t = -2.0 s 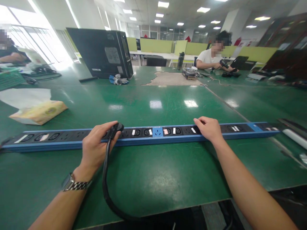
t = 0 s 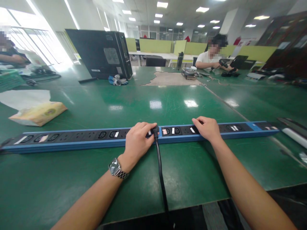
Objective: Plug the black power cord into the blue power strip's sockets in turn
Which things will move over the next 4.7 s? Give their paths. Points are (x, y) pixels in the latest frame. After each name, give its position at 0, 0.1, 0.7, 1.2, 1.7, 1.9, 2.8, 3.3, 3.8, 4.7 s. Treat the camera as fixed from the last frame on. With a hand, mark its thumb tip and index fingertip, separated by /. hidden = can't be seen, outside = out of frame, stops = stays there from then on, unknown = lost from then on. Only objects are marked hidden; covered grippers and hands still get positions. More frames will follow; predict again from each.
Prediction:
black power cord with plug: (155, 130) (154, 131) (157, 132) (158, 133) (156, 131) (155, 126) (187, 129) (187, 130) (185, 130) (227, 109)
left hand: (155, 133)/(156, 125) (154, 133)/(156, 125) (154, 135)/(159, 126) (151, 137)/(159, 126) (149, 132)/(151, 128) stops
right hand: (193, 120)/(194, 124) (193, 119)/(194, 124) (193, 120)/(194, 124) (196, 118)/(196, 122) (153, 133)/(155, 143) (153, 129)/(154, 138) (189, 125)/(193, 136) (188, 127)/(192, 136) (187, 130)/(188, 141) (234, 108)/(235, 117)

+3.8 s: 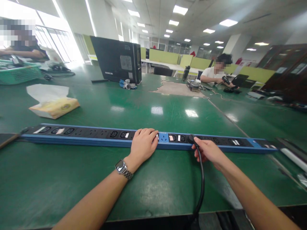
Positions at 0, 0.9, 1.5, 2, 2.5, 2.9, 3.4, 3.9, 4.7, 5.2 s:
black power cord with plug: (191, 139) (231, 124) (229, 139) (229, 139) (227, 141) (228, 139) (256, 135) (252, 140) (252, 140) (254, 142)
right hand: (193, 138)/(193, 149) (238, 123)/(239, 131) (233, 136)/(237, 145) (234, 138)/(237, 147) (230, 140)/(233, 149) (237, 137)/(234, 142) (260, 132)/(262, 141) (256, 138)/(259, 146) (255, 137)/(262, 150) (252, 148)/(262, 153)

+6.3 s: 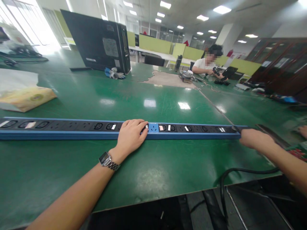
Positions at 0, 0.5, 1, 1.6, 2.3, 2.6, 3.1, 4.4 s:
black power cord with plug: (237, 130) (233, 128) (235, 119) (215, 128) (215, 129) (219, 122) (184, 128) (199, 103)
right hand: (242, 138)/(241, 138) (237, 127)/(241, 133) (244, 121)/(240, 127) (218, 129)/(223, 136) (219, 140)/(222, 137) (222, 125)/(224, 132) (185, 127)/(194, 134) (208, 98)/(207, 113)

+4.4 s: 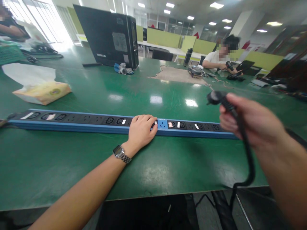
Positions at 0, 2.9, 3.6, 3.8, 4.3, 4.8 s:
black power cord with plug: (216, 98) (163, 123) (126, 110) (126, 121) (129, 119) (131, 121)
left hand: (157, 124)/(158, 120) (168, 130)/(166, 141) (123, 109)/(128, 123) (125, 118)/(124, 131) (131, 115)/(129, 131) (134, 120)/(122, 132)
right hand: (227, 93)/(225, 110) (195, 121)/(194, 111) (179, 130)/(179, 122) stops

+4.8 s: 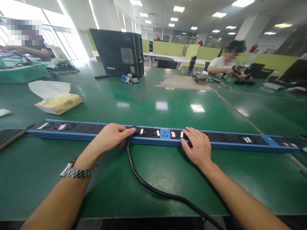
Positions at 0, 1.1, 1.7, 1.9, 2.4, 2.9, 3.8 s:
black power cord with plug: (134, 131) (130, 138) (129, 138) (130, 137) (136, 137) (137, 132) (138, 133)
left hand: (136, 130)/(124, 143) (147, 126)/(140, 132) (146, 126)/(141, 131) (146, 126)/(141, 131) (154, 122)/(146, 132) (137, 122)/(133, 129) (135, 122)/(132, 131)

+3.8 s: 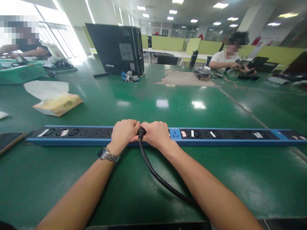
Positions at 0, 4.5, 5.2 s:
black power cord with plug: (141, 133) (183, 153) (214, 122)
left hand: (139, 122)/(135, 131) (178, 145)/(183, 141) (167, 132)/(166, 127)
right hand: (130, 139)/(143, 129) (172, 135)/(172, 128) (212, 122)/(211, 117)

